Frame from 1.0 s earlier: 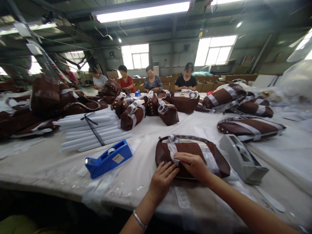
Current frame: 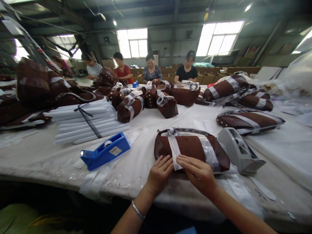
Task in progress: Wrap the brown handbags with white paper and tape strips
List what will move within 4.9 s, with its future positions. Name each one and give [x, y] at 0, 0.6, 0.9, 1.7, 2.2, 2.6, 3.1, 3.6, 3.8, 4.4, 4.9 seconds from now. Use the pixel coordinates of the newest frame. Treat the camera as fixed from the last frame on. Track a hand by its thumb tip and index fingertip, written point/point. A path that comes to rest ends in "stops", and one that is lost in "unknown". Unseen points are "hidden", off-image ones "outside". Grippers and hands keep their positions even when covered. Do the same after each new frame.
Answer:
left hand: [171, 167]/[177, 162] [170, 167]/[178, 160] [170, 167]/[178, 160] [170, 167]/[180, 161] [169, 167]/[179, 161] [167, 168]/[178, 160] [168, 169]/[178, 163] [172, 171]/[177, 167] [172, 173]/[177, 169] [176, 174]/[176, 166] [173, 166]/[177, 157]
right hand: [185, 164]/[176, 160] [182, 176]/[175, 171] [177, 153]/[172, 142] [182, 210]/[175, 189] [183, 206]/[177, 203] [187, 205]/[176, 196] [189, 206]/[179, 203] [188, 177]/[182, 175] [186, 166]/[180, 165] [176, 154]/[176, 154] [180, 149]/[182, 145]

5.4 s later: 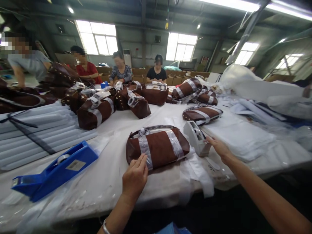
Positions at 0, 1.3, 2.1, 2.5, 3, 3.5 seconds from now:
brown handbag: [157, 148] [157, 147] [155, 149] [157, 150] [157, 149] [167, 137]
thin white paper strip: [145, 150] [145, 150] [142, 153] [144, 156] [143, 152] [150, 143]
left hand: [144, 164]/[148, 154] [144, 164]/[147, 153] [143, 165]/[138, 146] [142, 165]/[141, 149] [143, 168]/[147, 157] [150, 136]/[151, 122]
right hand: [206, 137]/[205, 140] [229, 159]/[220, 156] [146, 154]/[148, 152] [143, 153]/[146, 145] [141, 139]/[136, 130] [162, 160]/[154, 159]

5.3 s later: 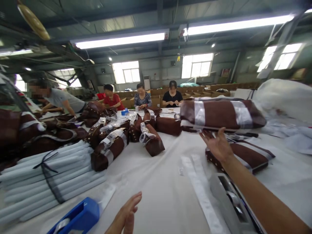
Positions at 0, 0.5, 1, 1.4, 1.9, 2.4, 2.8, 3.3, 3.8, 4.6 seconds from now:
brown handbag: [220, 114] [225, 121] stops
brown handbag: [152, 141] [152, 141] [153, 156] outside outside [162, 233] [157, 217] [158, 216] stops
right hand: [213, 133]/[208, 131] [150, 147]/[158, 133] [169, 149]/[169, 149] [189, 201]/[187, 197] outside outside outside outside outside [159, 227]/[155, 203]

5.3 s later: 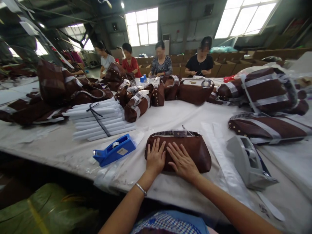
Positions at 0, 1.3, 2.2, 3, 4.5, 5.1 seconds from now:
brown handbag: [178, 152] [177, 149] [176, 132] [179, 151] [175, 149] [182, 152]
left hand: [165, 152]/[166, 142] [181, 163]/[184, 151] [169, 152]/[169, 140] [161, 161]/[170, 153] [168, 153]/[167, 142] [175, 169]/[175, 154]
right hand: [171, 163]/[170, 149] [205, 161]/[205, 155] [180, 145]/[181, 131] [200, 160]/[188, 149] [187, 147]/[190, 133] [148, 132]/[144, 130]

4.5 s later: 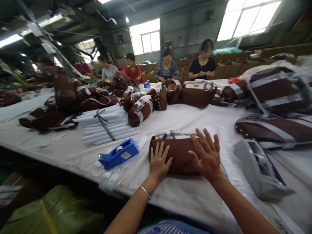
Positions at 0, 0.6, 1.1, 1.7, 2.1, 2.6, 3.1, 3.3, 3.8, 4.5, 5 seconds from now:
brown handbag: [178, 154] [184, 156] [180, 148] [182, 153] [181, 153] [181, 154] [181, 155] [180, 153] [179, 151] [179, 152] [170, 141]
white paper roll: hidden [114, 137] [119, 136] [191, 186] [193, 173] [195, 175] hidden hidden hidden [192, 171] [181, 140]
left hand: [171, 158]/[169, 146] [178, 175]/[177, 159] [178, 172]/[180, 160] [168, 166]/[180, 159] [167, 166]/[180, 159] [169, 168]/[180, 160] [183, 169]/[194, 163] [182, 169]/[193, 163] [181, 168]/[189, 159] [176, 164]/[185, 158] [163, 151]/[165, 138]
right hand: [188, 152]/[190, 137] [150, 137]/[146, 134] [139, 133]/[138, 131] [235, 173]/[229, 165] [218, 175]/[217, 166] [207, 173]/[205, 161] [205, 183]/[196, 173] [212, 181]/[209, 175] [197, 168]/[197, 164] [196, 161]/[191, 157] [238, 190]/[234, 178]

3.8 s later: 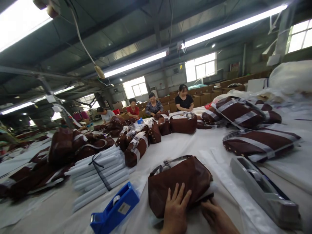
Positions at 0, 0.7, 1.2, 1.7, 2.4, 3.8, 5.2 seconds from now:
brown handbag: [179, 184] [179, 185] [166, 174] [164, 172] [163, 170] [173, 177] [185, 186]
white paper roll: hidden [193, 205] [175, 170] [172, 168] [169, 168] [185, 184] [196, 205]
thin white paper strip: hidden [231, 189] [239, 198] [238, 199] [209, 203] [193, 208] [194, 159]
left hand: [188, 208]/[191, 192] [180, 204]/[187, 192] [163, 189]/[161, 171] [163, 188]/[159, 171] [160, 188]/[157, 170] [170, 196]/[177, 179] [191, 206]/[197, 198]
right hand: [202, 202]/[202, 196] [196, 191]/[192, 189] [253, 221]/[243, 205] [238, 197]/[234, 197] [199, 195]/[194, 181] [198, 214]/[191, 204] [185, 166]/[183, 165]

